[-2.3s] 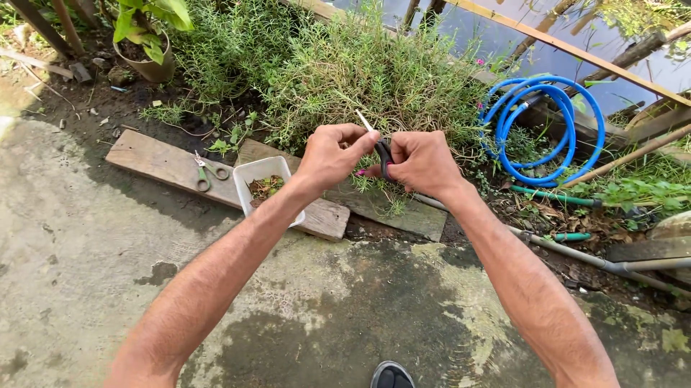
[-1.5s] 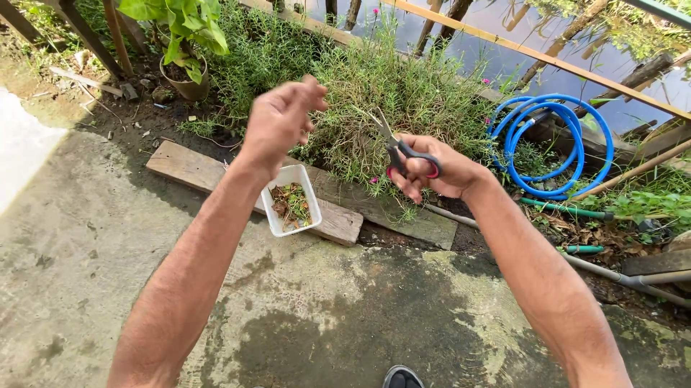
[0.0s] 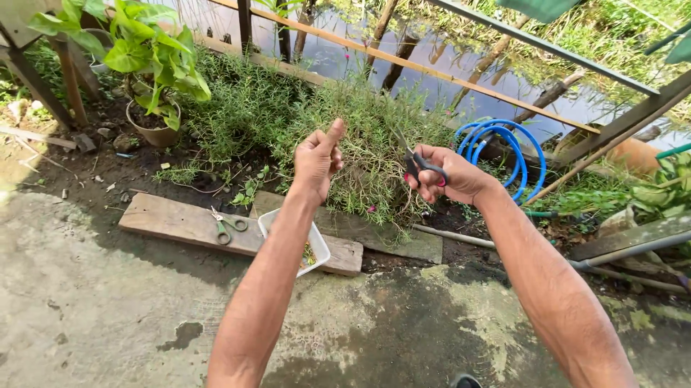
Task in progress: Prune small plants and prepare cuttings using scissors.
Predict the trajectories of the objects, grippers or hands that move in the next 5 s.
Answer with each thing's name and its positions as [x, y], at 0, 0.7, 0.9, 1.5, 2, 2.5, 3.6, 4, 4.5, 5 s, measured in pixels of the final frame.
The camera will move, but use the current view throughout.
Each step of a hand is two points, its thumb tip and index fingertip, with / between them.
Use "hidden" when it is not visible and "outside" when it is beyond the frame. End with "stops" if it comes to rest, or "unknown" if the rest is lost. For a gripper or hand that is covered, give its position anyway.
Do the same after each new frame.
black scissors with pink-lined handles: [413, 160] [397, 181] [386, 190] [391, 185] [386, 181] [377, 178] [378, 181] [376, 181] [382, 182] [417, 131]
left hand: [340, 125]/[331, 146] [351, 192]/[351, 196] [355, 194]/[352, 199] [351, 199]/[351, 196] [333, 182]/[338, 187] [336, 194]/[340, 201] [321, 191]/[326, 196] [323, 192]/[328, 196] [324, 185]/[330, 191] [361, 184]/[361, 188]
right hand: [427, 175]/[417, 168] [397, 188]/[384, 179] [389, 197]/[375, 187] [392, 188]/[378, 175] [387, 186]/[376, 188] [372, 183]/[372, 187] [377, 189]/[372, 191] [375, 190]/[372, 189] [381, 191]/[378, 196] [410, 148]/[396, 134]

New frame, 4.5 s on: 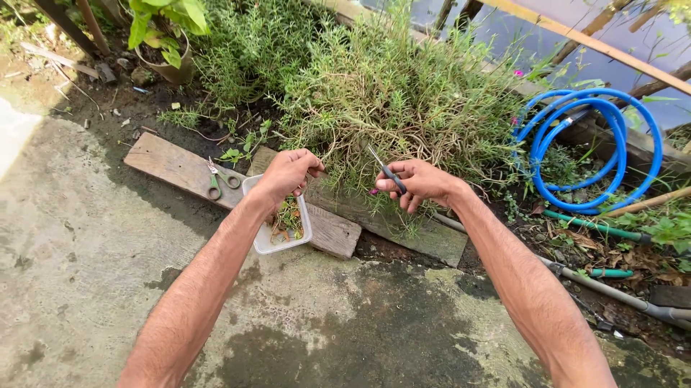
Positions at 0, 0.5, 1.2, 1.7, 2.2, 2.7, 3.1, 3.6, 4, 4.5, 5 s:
black scissors with pink-lined handles: [387, 171] [419, 121] [507, 130] [496, 125] [418, 148] [337, 208] [315, 218] [301, 219] [302, 221] [298, 223] [309, 222]
thin plant stem: hidden [355, 176] [401, 185] [406, 160] [363, 177] [297, 169] [288, 191] [280, 202] [278, 207] [283, 206] [274, 207]
left hand: [314, 164]/[321, 171] [330, 183]/[333, 186] [300, 165]/[357, 179] [239, 154]/[368, 183] [344, 183]/[358, 178] [290, 177]/[292, 177] [280, 194]/[279, 192] [274, 206]/[272, 205] [272, 209]/[270, 209] [280, 209]/[277, 206] [261, 212]/[266, 204]
right hand: [380, 184]/[381, 187] [399, 147]/[394, 120] [457, 165]/[462, 130] [445, 151]/[461, 128] [378, 166]/[391, 149] [321, 222]/[335, 208] [303, 230]/[315, 230] [291, 231]/[309, 234] [293, 239]/[311, 241] [288, 234]/[302, 243] [300, 232]/[315, 242]

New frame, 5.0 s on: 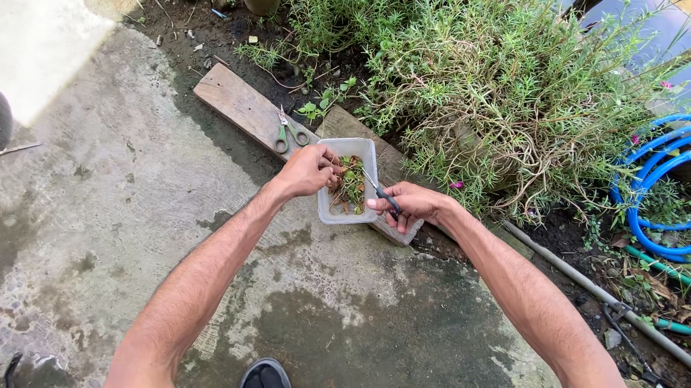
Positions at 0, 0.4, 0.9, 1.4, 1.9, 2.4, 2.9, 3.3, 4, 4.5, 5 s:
black scissors with pink-lined handles: [380, 193] [367, 193] [374, 189] [389, 170] [368, 195] [368, 193] [385, 193] [403, 196] [436, 207] [424, 204] [434, 218]
thin plant stem: [343, 168] [347, 167] [348, 168] [353, 101] [348, 150] [351, 170] hidden hidden hidden hidden hidden
left hand: [330, 171]/[335, 163] [345, 170]/[339, 158] [342, 173]/[344, 165] [349, 100]/[352, 89] [346, 150]/[345, 147] [349, 172]/[347, 167] [349, 178]/[349, 156] [393, 181]/[392, 186] [436, 196]/[433, 188] [397, 154]/[397, 153] [429, 218]/[420, 189]
right hand: [370, 201]/[380, 214] [357, 207]/[368, 215] [362, 202]/[374, 210] [381, 189]/[370, 187] [360, 203]/[364, 214] [361, 199]/[366, 213] [379, 199]/[382, 211] [401, 212]/[395, 215] [497, 204]/[445, 183] [433, 216]/[427, 202] [438, 226]/[434, 206]

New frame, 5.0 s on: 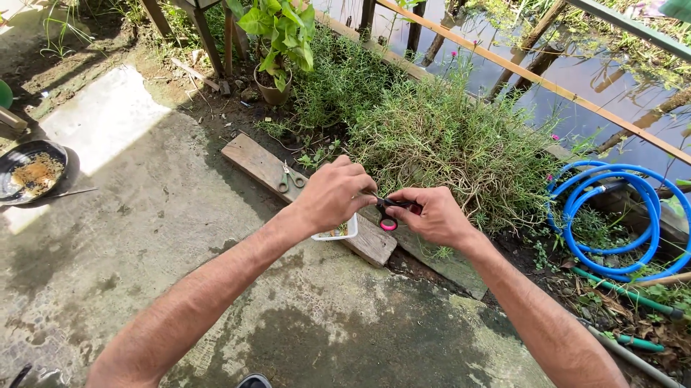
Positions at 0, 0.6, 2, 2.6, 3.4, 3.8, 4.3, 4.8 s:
black scissors with pink-lined handles: [385, 205] [392, 197] [455, 153] [474, 129] [399, 39] [396, 41] [403, 45] [403, 56]
left hand: [378, 200]/[372, 183] [348, 181]/[337, 177] [409, 150]/[403, 121] [389, 92]/[381, 66] [330, 7]/outside [332, 12]/outside [364, 26]/[360, 10] [377, 38]/[374, 28]
right hand: [389, 212]/[387, 200] [397, 207]/[395, 195] [459, 170]/[446, 157] [469, 145]/[469, 132] [389, 53]/[399, 50] [387, 55]/[398, 55] [404, 56]/[410, 57] [402, 65]/[409, 61]

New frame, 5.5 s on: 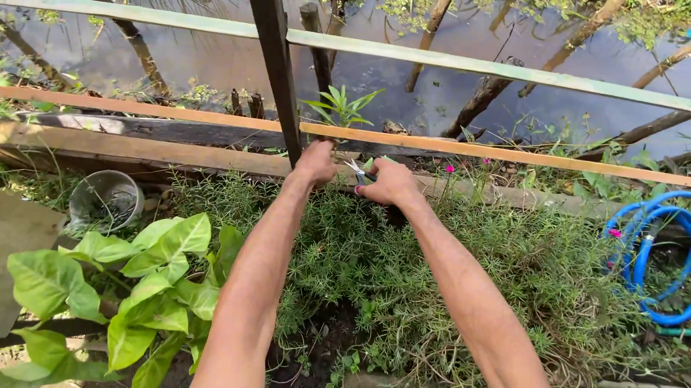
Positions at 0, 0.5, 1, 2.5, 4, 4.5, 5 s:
black scissors with pink-lined handles: [362, 177] [352, 177] [349, 179] [537, 231] outside outside [464, 379]
leafy shoot with long narrow leaves: [342, 113] [348, 120] [335, 126] [437, 237] outside outside outside
left hand: [328, 160]/[335, 141] [336, 169]/[349, 148] [339, 176]/[348, 151] [395, 235]/[380, 228] outside/[234, 350] [237, 381]/[244, 358] [342, 354]/[330, 328]
right hand: [358, 193]/[374, 176] [348, 190]/[364, 176] [348, 192]/[357, 181] [519, 263]/[502, 226] outside outside outside/[430, 359]

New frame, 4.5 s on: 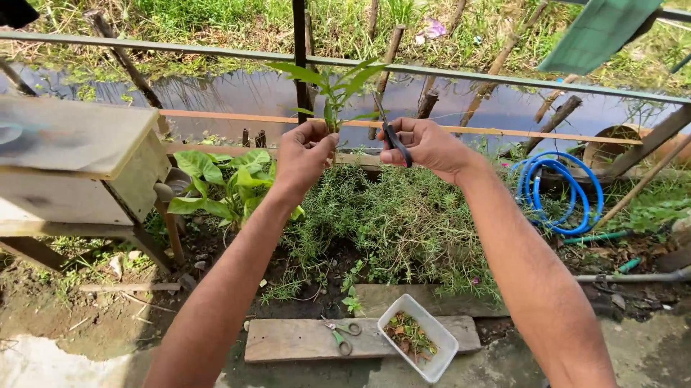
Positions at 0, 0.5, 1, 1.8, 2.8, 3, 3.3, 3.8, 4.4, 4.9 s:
black scissors with pink-lined handles: [389, 131] [419, 128] [429, 136] [453, 199] [479, 307] [486, 307] [478, 308] [451, 329] [455, 329] [460, 284]
leafy shoot with long narrow leaves: [333, 99] [368, 101] [372, 128] [403, 174] [415, 267] [427, 270] [422, 277] [402, 320] [386, 316] [399, 291]
left hand: [336, 136]/[335, 135] [372, 139]/[365, 137] [387, 160]/[374, 156] [422, 195]/[408, 197] [428, 306]/[414, 302] [442, 307]/[429, 296] [436, 311]/[424, 302] [420, 346]/[414, 350] [410, 347]/[401, 348] [412, 323]/[402, 321]
right hand: [386, 155]/[381, 138] [421, 152]/[407, 137] [436, 156]/[416, 146] [473, 224]/[435, 211] [488, 343]/[465, 313] [495, 339]/[475, 313] [487, 336]/[471, 317] [458, 347]/[455, 336] [461, 346]/[460, 340] [466, 307]/[453, 295]

